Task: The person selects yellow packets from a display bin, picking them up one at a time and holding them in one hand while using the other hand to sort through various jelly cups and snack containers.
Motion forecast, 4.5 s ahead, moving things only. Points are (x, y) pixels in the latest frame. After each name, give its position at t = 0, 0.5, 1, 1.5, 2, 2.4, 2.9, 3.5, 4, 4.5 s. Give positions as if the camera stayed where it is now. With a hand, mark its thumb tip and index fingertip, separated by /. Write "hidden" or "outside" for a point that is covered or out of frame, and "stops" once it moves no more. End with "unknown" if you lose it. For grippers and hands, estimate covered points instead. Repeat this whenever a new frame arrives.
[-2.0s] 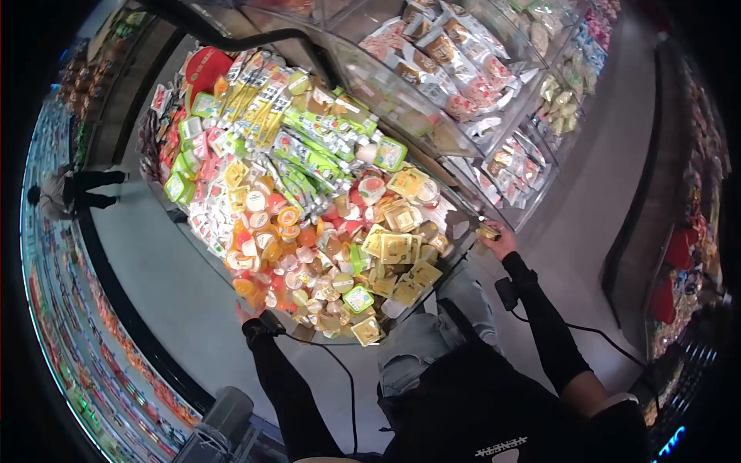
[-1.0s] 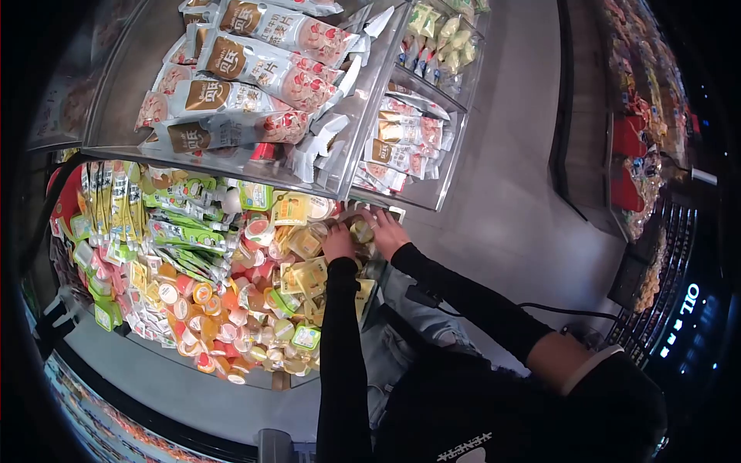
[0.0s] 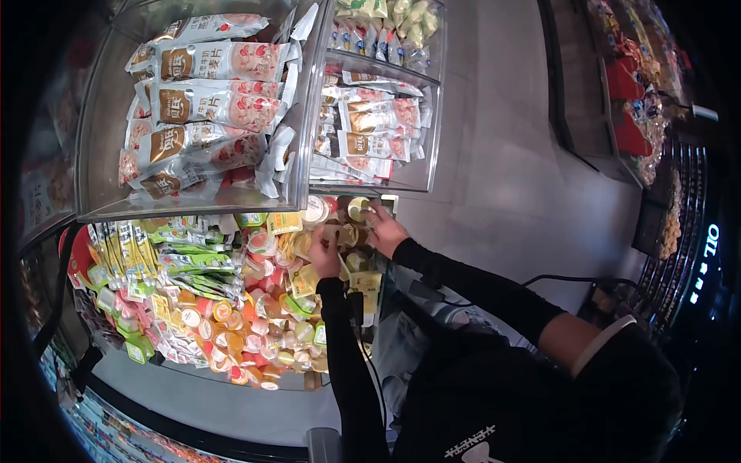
round jelly cup with yellow-green lid: hidden (379, 212) (377, 213) (375, 213) (371, 214) stops
left hand: (333, 236)/(326, 226) (355, 215)/(350, 209) (344, 216)/(336, 213) (351, 226)/(341, 218) (345, 212)/(343, 205) (350, 213)/(338, 205) (358, 224)/(352, 216) (372, 219)/(363, 206) stops
right hand: (374, 234)/(365, 211) (390, 230)/(377, 209) (378, 224)/(372, 211) (372, 232)/(373, 218) (372, 234)/(367, 215) (369, 222)/(372, 223) (372, 218)/(375, 219) (378, 227)/(379, 226) (377, 224)/(377, 220) (382, 228)/(379, 217)

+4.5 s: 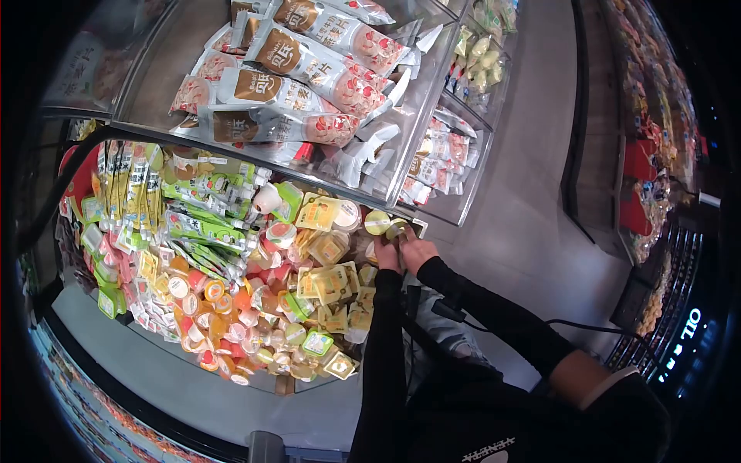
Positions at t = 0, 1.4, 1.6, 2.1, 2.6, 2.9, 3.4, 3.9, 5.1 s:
pink jelly cup with white base: (267, 199) (267, 199) (270, 202) (243, 275) hidden hidden hidden hidden hidden
left hand: (397, 240)/(385, 225) (284, 257)/(262, 244) (286, 210)/(261, 199) (250, 267)/(239, 266) (267, 288)/(255, 271) (312, 223)/(310, 212) (277, 289)/(269, 270) (263, 327)/(245, 309) (352, 283)/(335, 264)
right hand: (406, 249)/(405, 239) (421, 271)/(413, 265) (437, 276)/(429, 269) (429, 276)/(420, 269) (434, 279)/(426, 274) (436, 274)/(428, 269) (427, 275)/(420, 271) (416, 283)/(408, 280) (374, 269)/(370, 255)

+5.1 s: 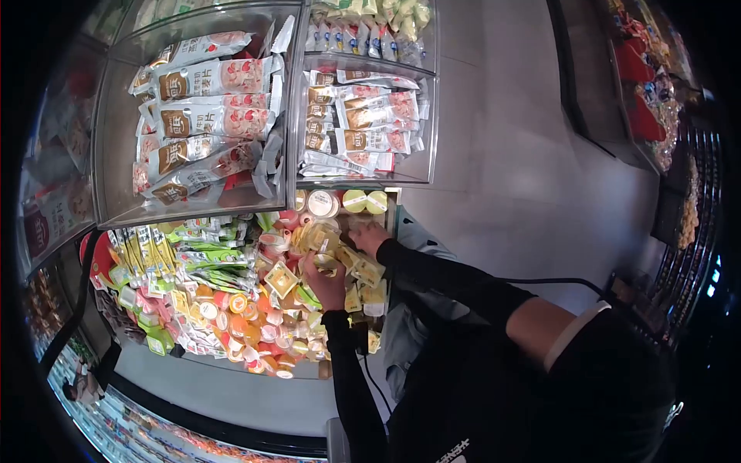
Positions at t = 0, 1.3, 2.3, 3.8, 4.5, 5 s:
bunch of yellow packets: (325, 263) hidden (334, 266) (333, 312) (346, 339) (358, 353)
square yellow jelly packet: hidden hidden hidden (363, 273) (368, 291) (368, 291)
left hand: (338, 266)/(317, 254) (379, 222)/(366, 212) (340, 271)/(323, 269) (327, 322)/(324, 311) (344, 356)/(341, 338) (361, 371)/(356, 352)
right hand: (365, 245)/(358, 233) (418, 241)/(420, 219) (365, 248)/(346, 239) (372, 270)/(371, 258) (348, 242)/(342, 234) (346, 246)/(344, 240)

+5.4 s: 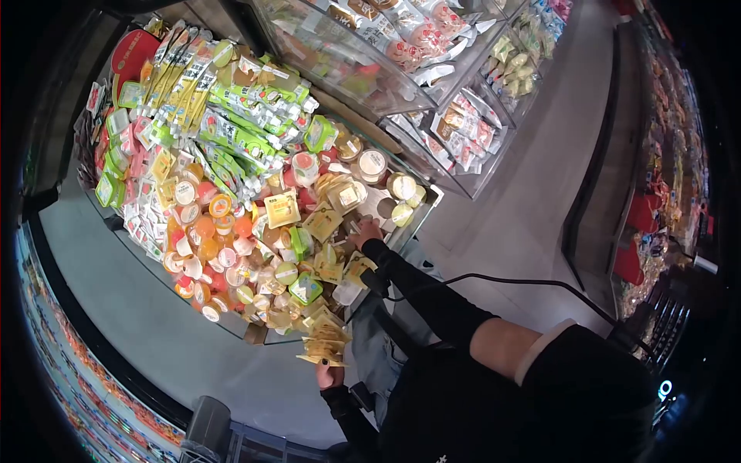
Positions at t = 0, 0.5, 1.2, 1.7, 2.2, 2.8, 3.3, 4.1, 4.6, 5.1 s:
white and pink packet: hidden hidden hidden hidden hidden hidden hidden hidden (373, 254) (337, 259)
square yellow jelly packet: (360, 270) (360, 270) (360, 270) (360, 270) (353, 252) stops
right hand: (349, 238)/(361, 224) (375, 222)/(373, 211) (347, 255)/(337, 239) (357, 235)/(356, 224) (373, 249)/(370, 244) (377, 253)/(368, 234) (387, 236)/(377, 227) (359, 222)/(359, 216) (363, 230)/(365, 227) (367, 215)/(368, 214)

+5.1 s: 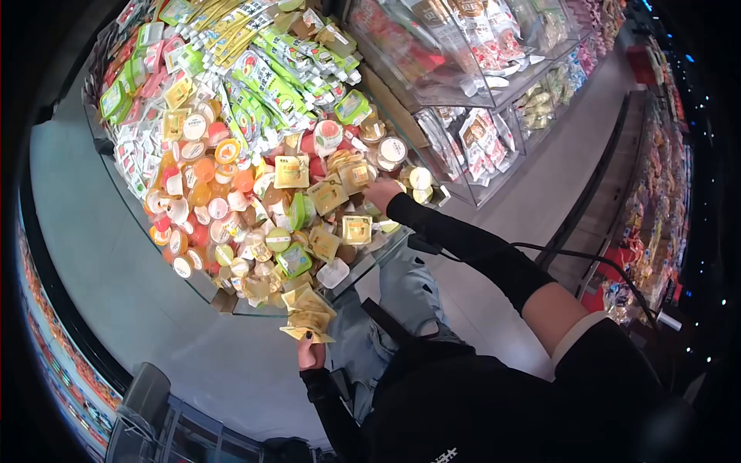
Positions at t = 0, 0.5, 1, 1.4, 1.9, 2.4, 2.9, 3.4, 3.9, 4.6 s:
white and pink packet: (340, 234) (297, 226) (240, 216) hidden hidden hidden hidden hidden hidden hidden
square yellow jelly packet: (357, 229) (357, 229) (357, 229) (357, 229) (353, 236) (349, 204) (345, 163) (349, 147) stops
right hand: (375, 199)/(376, 198) (374, 250)/(377, 247) (241, 203)/(252, 201) (343, 199)/(342, 195) (358, 222)/(358, 220) (325, 199)/(325, 196) (361, 147)/(361, 142) (365, 126)/(379, 115) (363, 126)/(377, 109) (342, 227)/(340, 220)

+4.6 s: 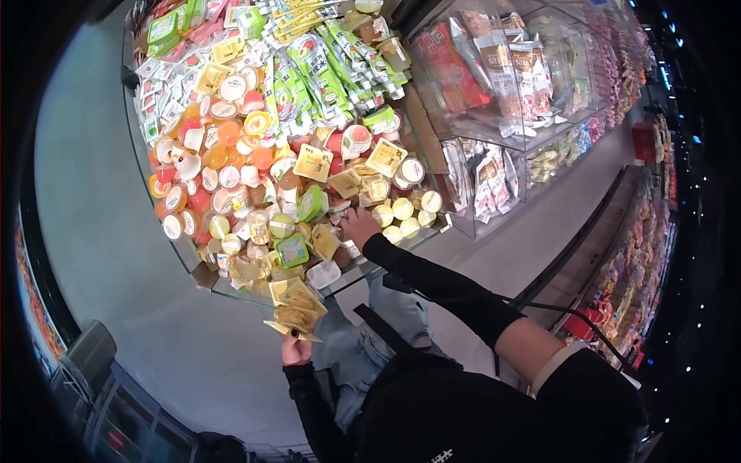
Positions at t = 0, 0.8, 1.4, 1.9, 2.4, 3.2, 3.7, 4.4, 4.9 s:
square jelly container with green lid: (311, 204) (311, 204) (311, 204) (331, 200) (403, 136) stops
round jelly cup with yellow-green lid: hidden hidden hidden hidden (318, 195) (356, 208) (353, 232) (361, 230) hidden
right hand: (349, 229)/(348, 222) (361, 244)/(363, 237) (334, 211)/(346, 211) (339, 203)/(342, 207) (328, 196)/(320, 191) (353, 220)/(353, 193) (363, 231)/(356, 219) (359, 219)/(355, 217) (343, 217)/(343, 210)

